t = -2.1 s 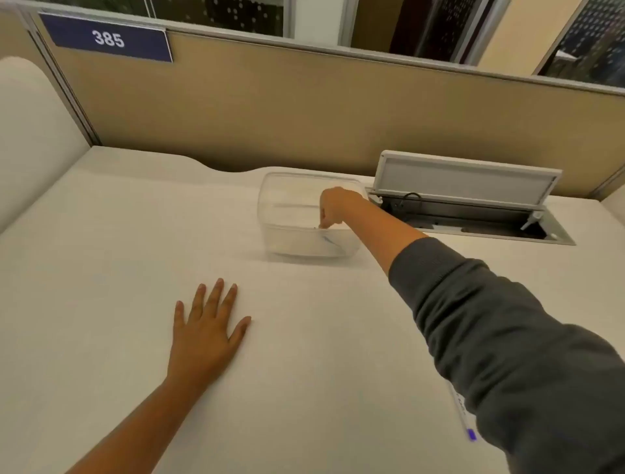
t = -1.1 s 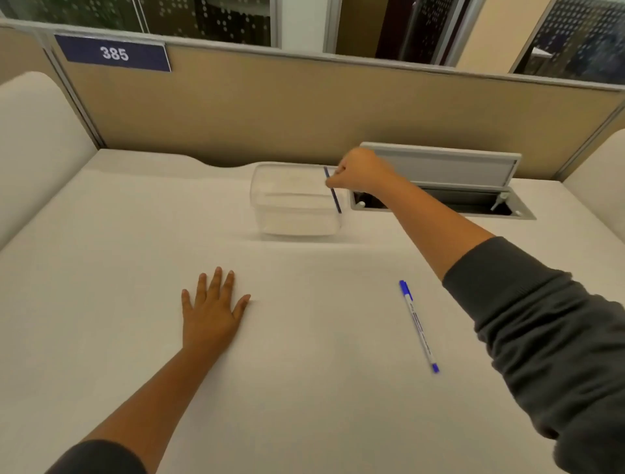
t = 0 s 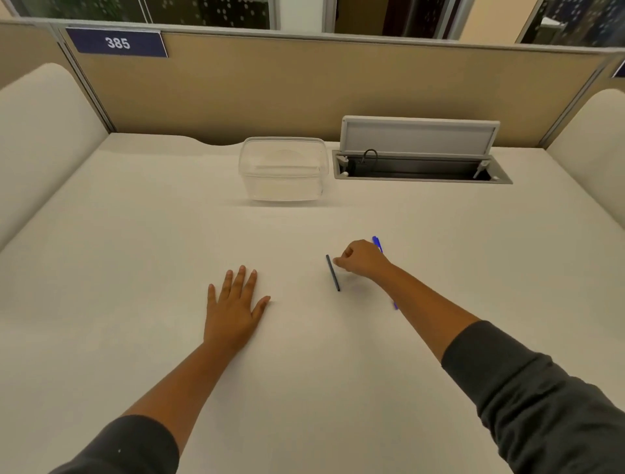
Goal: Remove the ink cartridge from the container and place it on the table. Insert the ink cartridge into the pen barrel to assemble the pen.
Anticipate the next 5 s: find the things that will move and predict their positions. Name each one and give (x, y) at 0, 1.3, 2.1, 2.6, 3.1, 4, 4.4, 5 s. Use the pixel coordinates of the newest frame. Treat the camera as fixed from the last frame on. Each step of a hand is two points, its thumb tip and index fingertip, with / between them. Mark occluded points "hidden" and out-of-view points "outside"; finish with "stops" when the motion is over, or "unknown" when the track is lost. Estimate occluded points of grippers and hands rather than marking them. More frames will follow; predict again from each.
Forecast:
pen barrel with blue cap: (380, 248) (300, 281) (293, 291) (304, 293) (300, 294) (297, 292) stops
small blue pen end cap: (395, 306) hidden hidden hidden hidden hidden (342, 294) (342, 299)
left hand: (266, 297)/(252, 269) (323, 301)/(332, 271) (317, 285)/(319, 277) (316, 288)/(318, 306) (318, 291)/(315, 299) (320, 290)/(313, 294) (318, 288)/(313, 290) (316, 289)/(312, 288)
right hand: (335, 260)/(347, 269) (334, 279)/(335, 285) (338, 267)/(344, 296) (336, 276)/(336, 288) (339, 281)/(341, 302) (337, 289)/(337, 287) (341, 283)/(338, 295) (340, 286)/(335, 296)

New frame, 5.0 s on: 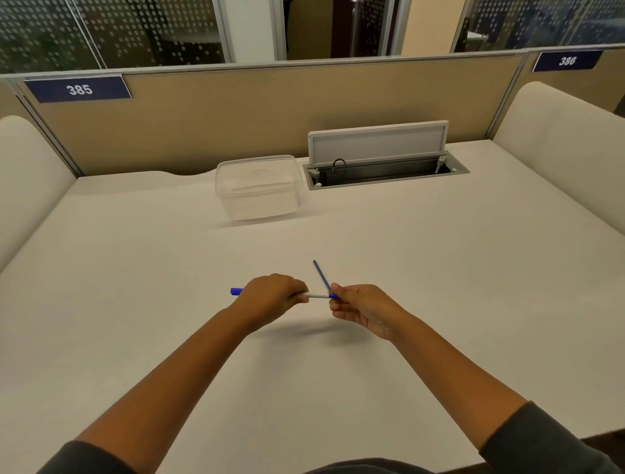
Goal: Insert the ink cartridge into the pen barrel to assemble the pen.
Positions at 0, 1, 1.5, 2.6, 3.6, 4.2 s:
right hand: (330, 285)/(327, 295) (326, 300)/(324, 297) (326, 297)/(324, 304) (329, 293)/(325, 297) (324, 293)/(324, 294) (325, 297)/(325, 297)

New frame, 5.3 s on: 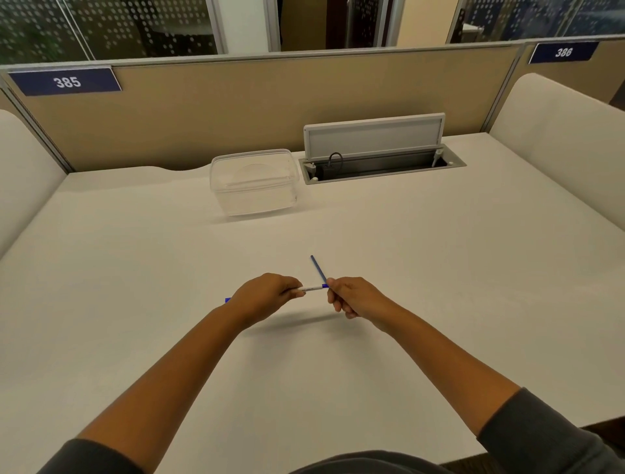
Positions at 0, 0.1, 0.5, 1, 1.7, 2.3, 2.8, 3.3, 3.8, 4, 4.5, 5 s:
pen barrel with blue cap: (283, 292) (282, 293) (283, 298) (283, 296) (281, 292) (290, 298) (284, 296) (288, 295) (287, 295) (287, 299) (215, 292) (252, 295)
small blue pen end cap: (325, 286) (325, 288) (326, 290) (327, 291) (330, 290) (332, 289) (329, 297) (331, 291) (361, 277) (372, 271) (400, 258) (398, 270)
left hand: (302, 287)/(299, 293) (301, 288)/(298, 294) (304, 293)/(301, 297) (303, 292)/(303, 294) (303, 291)/(311, 283) (303, 294)/(311, 304) (301, 294)/(306, 295) (301, 294)/(307, 298) (303, 290)/(311, 290) (311, 298)/(316, 291) (231, 288)/(233, 292) (270, 290)/(272, 297)
right hand: (328, 276)/(328, 301) (331, 274)/(330, 298) (321, 289)/(324, 297) (324, 279)/(323, 303) (321, 285)/(321, 311) (326, 292)/(332, 292) (323, 284)/(328, 305) (326, 292)/(331, 294) (322, 289)/(340, 301) (328, 298)/(344, 308) (404, 257)/(421, 277) (404, 269)/(418, 289)

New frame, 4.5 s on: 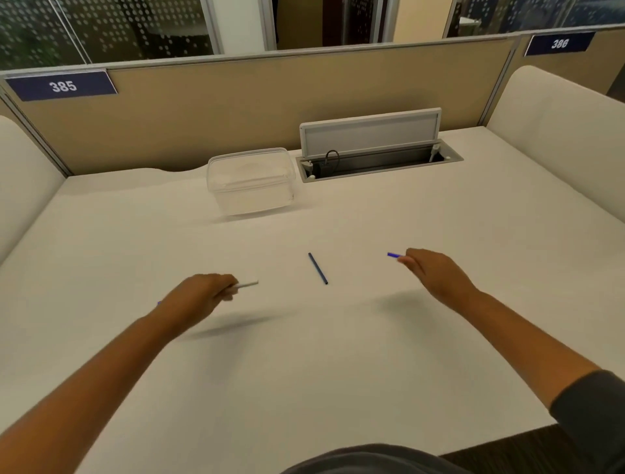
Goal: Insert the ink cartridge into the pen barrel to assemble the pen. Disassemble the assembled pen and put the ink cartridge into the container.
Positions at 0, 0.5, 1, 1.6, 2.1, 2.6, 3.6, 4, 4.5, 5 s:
pen barrel with blue cap: (213, 292) (249, 295) (251, 294) (297, 270) (288, 285) (298, 261) (337, 243) (355, 237) (349, 233) (332, 238)
thin dark blue ink cartridge: hidden hidden hidden hidden hidden (283, 317) (267, 286) (246, 203) (251, 174) (238, 181)
left hand: (228, 288)/(231, 292) (268, 289)/(270, 296) (275, 294)/(272, 296) (272, 281)/(262, 237) (241, 314)/(235, 290) (242, 313)/(237, 294) (264, 293)/(264, 285) (238, 213)/(236, 207) (241, 169)/(237, 156) (267, 231)/(272, 207)
right hand: (399, 254)/(417, 273) (401, 266)/(415, 286) (370, 267)/(380, 273) (289, 301)/(289, 297) (282, 300)/(285, 301) (283, 291)/(287, 294) (311, 262)/(316, 275) (347, 253)/(355, 264) (346, 249)/(352, 258) (331, 252)/(340, 258)

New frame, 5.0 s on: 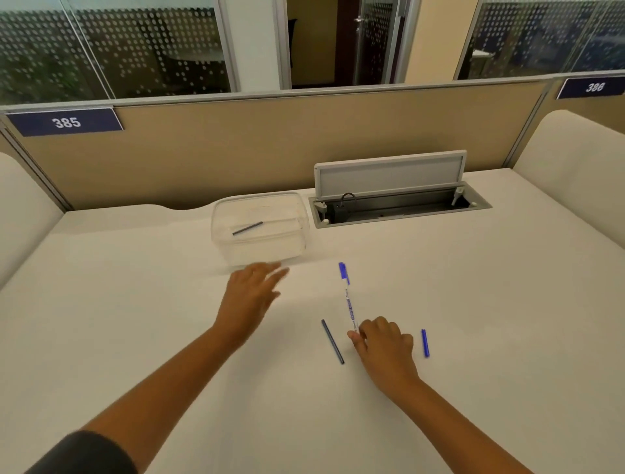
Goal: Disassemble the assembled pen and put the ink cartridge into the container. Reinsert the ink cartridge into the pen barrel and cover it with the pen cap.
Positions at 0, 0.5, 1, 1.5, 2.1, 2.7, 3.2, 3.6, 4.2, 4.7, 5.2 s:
thin blue ink cartridge: (333, 342) (333, 342) (332, 342) (337, 351) (328, 356) (329, 352) (334, 360) hidden hidden hidden hidden
pen barrel with blue cap: (351, 306) (280, 363) (267, 364) (255, 356) (260, 349) (255, 351) (262, 359) (286, 360) (282, 354) (287, 363) (285, 368)
small blue pen end cap: (425, 343) (425, 343) (425, 343) (425, 343) (425, 343) (425, 343) (425, 343) (425, 343) (426, 341) (377, 352) (350, 358)
left hand: (276, 295)/(284, 269) (284, 386)/(298, 363) (271, 382)/(282, 366) (257, 376)/(269, 356) (266, 357)/(273, 344) (263, 358)/(269, 345) (268, 371)/(277, 359) (295, 364)/(300, 352) (289, 354)/(294, 348) (293, 362)/(299, 355) (292, 365)/(301, 359)
right hand: (350, 326)/(360, 330) (303, 376)/(314, 368) (339, 353)/(348, 347) (354, 361)/(356, 365) (350, 357)/(349, 356) (354, 353)/(351, 353) (351, 350)/(351, 350) (340, 339)/(346, 343) (423, 340)/(429, 324) (377, 347)/(375, 344) (357, 350)/(349, 348)

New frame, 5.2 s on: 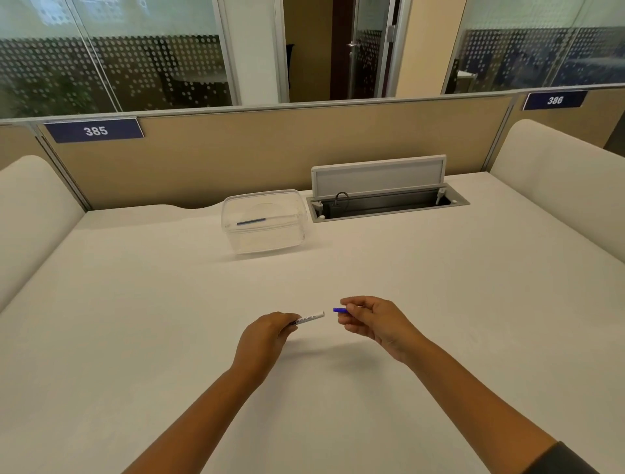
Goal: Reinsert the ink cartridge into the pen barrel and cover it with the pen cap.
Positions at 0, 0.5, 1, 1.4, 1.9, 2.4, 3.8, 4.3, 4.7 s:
pen barrel with blue cap: (288, 324) (289, 324) (293, 328) (295, 333) (290, 328) (293, 331) (295, 331) (290, 339) (291, 331)
small blue pen end cap: (342, 310) (336, 314) (339, 319) (339, 318) (332, 314) (335, 324) (336, 322) (334, 331) (333, 323)
left hand: (294, 321)/(301, 317) (297, 320)/(302, 314) (299, 327)/(307, 319) (295, 332)/(306, 325) (293, 328)/(300, 322) (300, 329)/(307, 323) (304, 327)/(308, 323) (298, 334)/(301, 333) (300, 326)/(303, 324)
right hand: (347, 306)/(341, 304) (339, 305)/(344, 313) (339, 302)/(343, 312) (339, 303)/(345, 310) (332, 314)/(330, 311) (338, 317)/(336, 323) (334, 306)/(343, 333) (329, 329)/(338, 335) (334, 316)/(339, 328)

